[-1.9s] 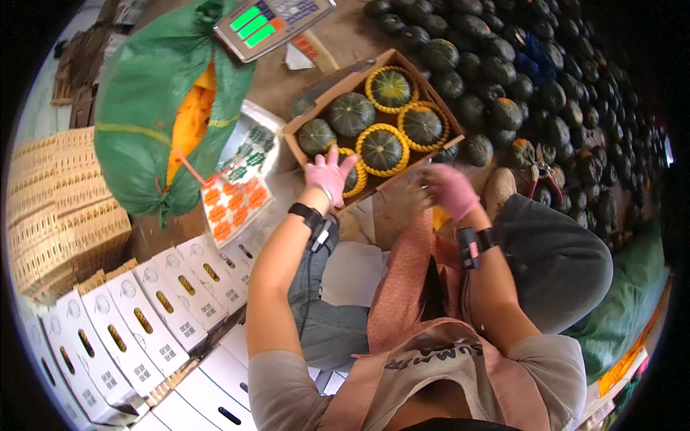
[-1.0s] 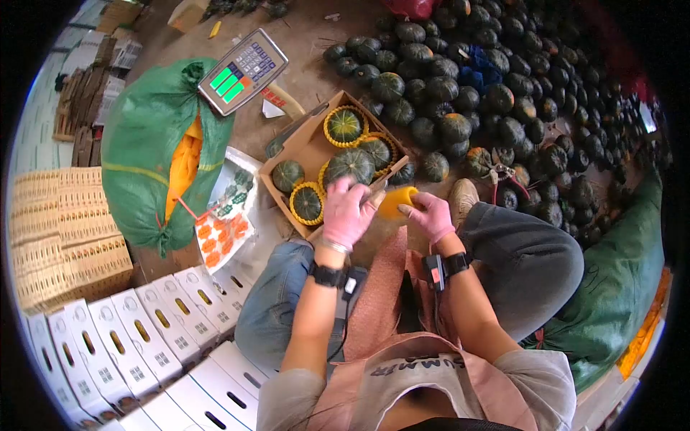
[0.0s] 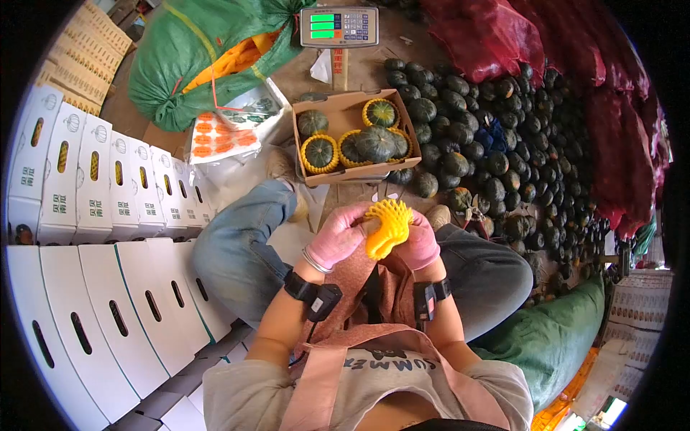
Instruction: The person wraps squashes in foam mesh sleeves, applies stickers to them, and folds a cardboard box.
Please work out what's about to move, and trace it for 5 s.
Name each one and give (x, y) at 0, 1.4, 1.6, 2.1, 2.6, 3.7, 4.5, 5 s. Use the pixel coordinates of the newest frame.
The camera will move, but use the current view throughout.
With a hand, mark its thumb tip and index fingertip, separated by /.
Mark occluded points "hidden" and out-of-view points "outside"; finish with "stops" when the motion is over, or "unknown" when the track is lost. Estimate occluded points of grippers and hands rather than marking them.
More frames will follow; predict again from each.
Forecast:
large dark green squash: (374, 143) (374, 143) (374, 143) (363, 153) (362, 143) (340, 115) stops
small dark green squash: (313, 123) (313, 123) (313, 123) (313, 123) (313, 123) (309, 121) (312, 119) (311, 142)
yellow foam mesh sleeve: (387, 226) (365, 143) (360, 138) (362, 154) (362, 145) (338, 115) stops
left hand: (377, 225)/(386, 213) (352, 129)/(351, 130) (343, 125)/(341, 127) (340, 134)/(338, 135) (350, 140)/(354, 123) (323, 133)/(316, 111) (323, 129)/(316, 105) (327, 149)/(299, 125)
right hand: (395, 229)/(388, 214) (384, 136)/(387, 131) (378, 124)/(381, 123) (384, 132)/(387, 136) (384, 145)/(380, 130) (331, 129)/(345, 99) stops

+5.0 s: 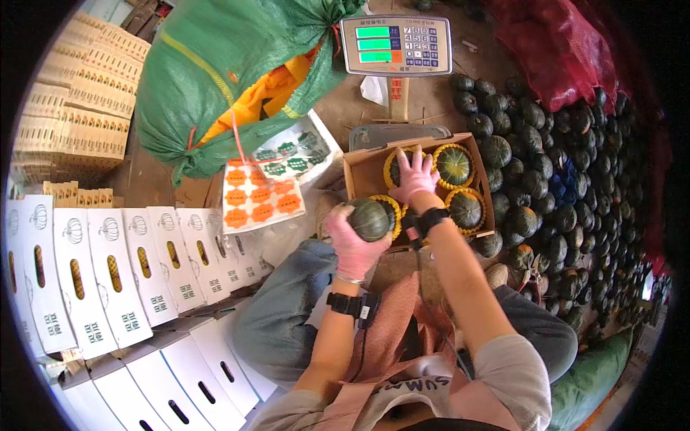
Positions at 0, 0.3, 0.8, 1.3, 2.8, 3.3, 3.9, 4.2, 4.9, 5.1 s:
small dark green squash: (368, 220) (431, 218) (433, 218) (433, 218) (433, 218) (433, 218) (433, 218) (433, 218) (426, 217) (425, 215)
yellow foam mesh sleeve: hidden hidden hidden hidden (417, 385) (428, 385) (444, 225) (425, 214) stops
left hand: (386, 230)/(352, 206) (433, 237)/(446, 205) (347, 179)/(338, 165) (301, 72)/(302, 66) (393, 386)/(399, 368) (408, 395)/(415, 370) (438, 206)/(435, 203) (409, 197)/(407, 195) (429, 231)/(419, 195) (429, 235)/(416, 192)
right hand: (394, 189)/(407, 148) (474, 213)/(475, 198) (451, 252)/(458, 238) (468, 241)/(467, 232) (432, 373)/(420, 368) (431, 361)/(427, 350) (465, 220)/(461, 218) (444, 203)/(447, 198) (448, 219)/(443, 201) (449, 216)/(444, 198)

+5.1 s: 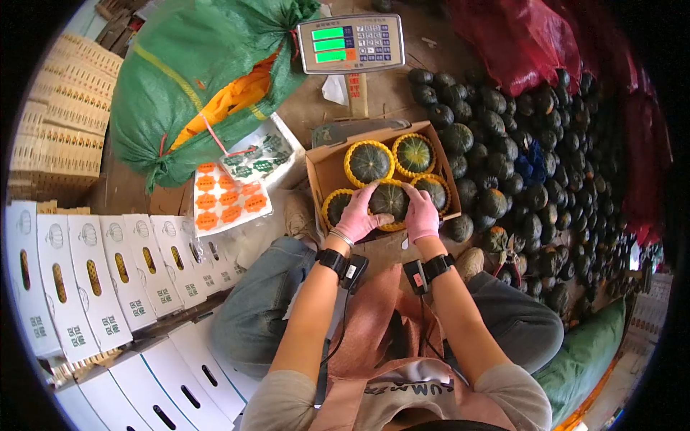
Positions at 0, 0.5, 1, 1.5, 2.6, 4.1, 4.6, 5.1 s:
small dark green squash: (388, 203) (359, 170) (332, 175) (320, 165) (336, 173) stops
yellow foam mesh sleeve: (388, 205) (353, 167) (327, 172) (316, 163) (336, 175) stops
white sticker backing sheet: hidden hidden hidden hidden hidden hidden (281, 261) (227, 319)
left hand: (393, 221)/(377, 181) (332, 203)/(323, 188) (322, 207)/(312, 190) (325, 210)/(324, 202) (295, 192)/(288, 186) (261, 182)/(261, 172) (269, 274)/(258, 267) (208, 326)/(204, 318)
right hand: (413, 201)/(405, 184) (345, 189)/(367, 144) (326, 197)/(323, 163) (313, 183)/(325, 143) (335, 179)/(341, 141) (406, 240)/(412, 223) (426, 234)/(434, 214) (360, 303)/(380, 233)

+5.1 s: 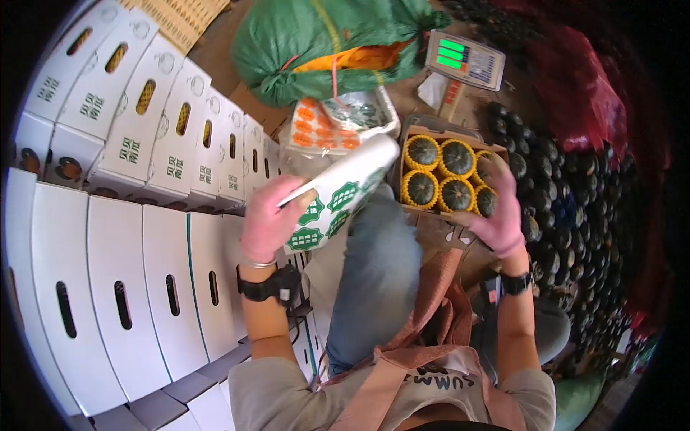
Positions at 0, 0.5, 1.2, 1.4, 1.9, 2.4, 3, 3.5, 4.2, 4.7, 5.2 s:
white sticker backing sheet: (336, 196) (472, 227) (442, 241) (435, 244) (427, 246) (425, 248) (421, 239) (424, 239) (434, 251) (435, 255) (438, 255)
green label sticker: hidden (507, 242) (476, 237) (465, 231) (459, 198) stops
green label sticker: hidden (466, 217) (441, 230) (436, 230) (434, 240) (434, 242) (428, 231) (419, 188) stops
green label sticker: hidden (441, 199) (413, 219) (409, 224) (410, 231) (411, 231) (405, 224) (405, 225) (415, 231) (487, 204) (487, 201)
green label sticker: hidden (489, 276) (469, 261) (462, 259) (449, 264) (447, 266) (446, 250) (453, 246) (459, 266) stops
green label sticker: hidden (457, 263) (440, 255) (433, 257) (425, 260) (424, 261) (423, 249) (429, 246) (436, 261) stops
green label sticker: hidden (426, 243) (410, 246) (404, 253) (400, 253) (401, 251) (399, 245) (404, 247) (411, 255) stops
left hand: (312, 196)/(309, 189) (391, 182)/(389, 180) (406, 209)/(405, 216) (400, 215)/(400, 225) (406, 221)/(404, 228) (407, 223)/(405, 229) (395, 218)/(394, 225) (408, 229)/(405, 225) (407, 218)/(406, 231) (411, 228)/(411, 235) (414, 225)/(413, 232)
right hand: (461, 212)/(494, 157) (507, 255)/(520, 222) (480, 239)/(479, 232) (472, 231)/(472, 225) (458, 192)/(471, 180) (458, 194)/(462, 181) (439, 222)/(434, 214) (421, 185)/(428, 170) (432, 231)/(432, 217) (486, 208)/(494, 193) (490, 199)/(504, 188)

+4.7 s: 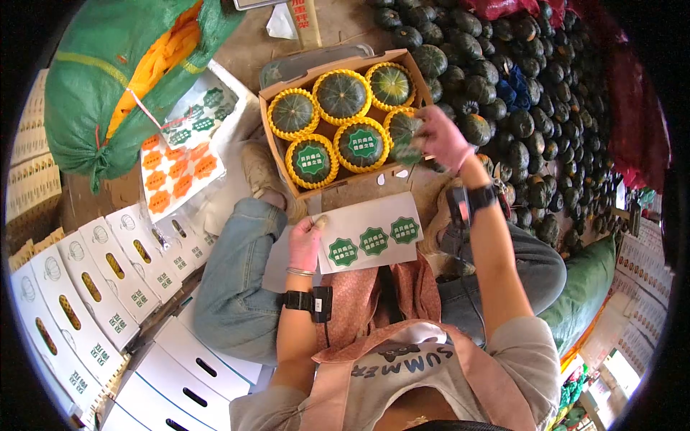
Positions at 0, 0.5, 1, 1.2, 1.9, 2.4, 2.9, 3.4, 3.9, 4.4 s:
white sticker backing sheet: (367, 233) (369, 233) (365, 225) (369, 233) (367, 241) (359, 233) (352, 213) (355, 233) (350, 232) (344, 221)
green label sticker: (404, 231) (404, 237) (399, 224) (404, 229) (408, 239) (401, 210) (387, 185) (387, 194) (367, 183) (341, 97)
green label sticker: (373, 241) (371, 245) (366, 235) (369, 240) (369, 238) (358, 217) (349, 198) (346, 206) (332, 197) (344, 199)
green label sticker: (343, 252) (340, 252) (335, 249) (338, 257) (329, 249) (314, 225) (308, 209) (300, 217) (291, 211) (308, 208)
left hand: (322, 218)/(328, 222) (323, 215)/(328, 218) (312, 215)/(317, 216) (314, 217)/(322, 219) (315, 237)/(325, 231) (305, 221)/(309, 219) (305, 210)/(306, 205) (309, 216)/(307, 210) (300, 208)/(305, 204) (312, 208)/(314, 207)
right hand: (406, 150)/(410, 124) (409, 127)/(423, 105) (410, 229)/(411, 179) (409, 244)/(412, 196) (424, 235)/(423, 221) (413, 211)/(403, 199) (391, 185)/(390, 176) (394, 190)/(385, 180) (382, 184)/(369, 180) (343, 95)/(352, 70)

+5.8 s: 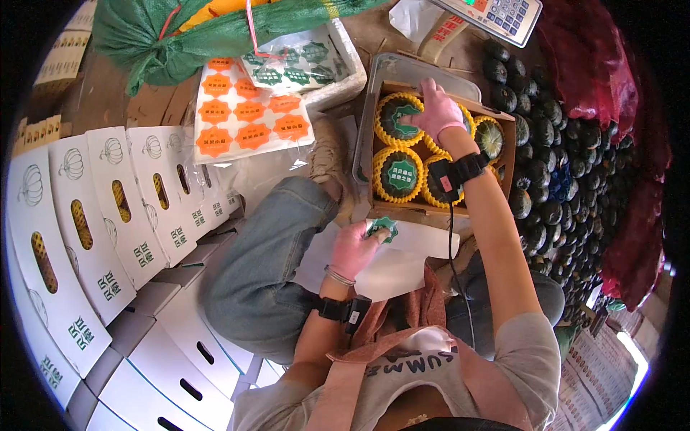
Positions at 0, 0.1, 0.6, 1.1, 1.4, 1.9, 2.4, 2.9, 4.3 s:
white sticker backing sheet: (397, 256) (398, 257) (408, 270) (420, 255) (430, 258) (423, 228) (420, 235) (579, 254) hidden
green label sticker: (382, 230) (383, 229) (392, 239) (494, 145) (488, 140) stops
left hand: (388, 231)/(385, 227) (389, 232)/(386, 227) (406, 247)/(404, 239) (400, 235)/(400, 235) (417, 242)/(407, 245) (414, 229)/(407, 217) (412, 225)/(404, 212) (482, 342)/(502, 331) (528, 326)/(528, 305)
right hand: (403, 117)/(419, 89) (399, 117)/(411, 97) (409, 243)/(407, 230) (497, 148)/(511, 131) (490, 138)/(503, 117) (457, 137)/(461, 123) (440, 136)/(445, 105) (540, 305)/(542, 293) (529, 387)/(543, 384)

